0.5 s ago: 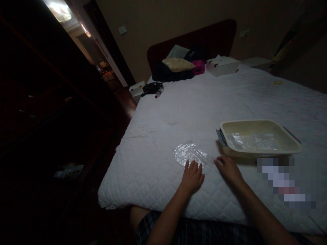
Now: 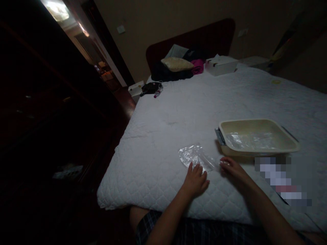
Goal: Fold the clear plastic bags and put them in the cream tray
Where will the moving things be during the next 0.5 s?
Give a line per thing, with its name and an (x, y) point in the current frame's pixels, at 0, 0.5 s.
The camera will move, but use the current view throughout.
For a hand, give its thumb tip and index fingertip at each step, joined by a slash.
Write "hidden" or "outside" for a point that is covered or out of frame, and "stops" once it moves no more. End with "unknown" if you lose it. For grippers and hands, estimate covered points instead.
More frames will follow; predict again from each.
left hand: (209, 182)/(207, 173) (202, 180)/(201, 172)
right hand: (219, 163)/(221, 161) (207, 162)/(205, 162)

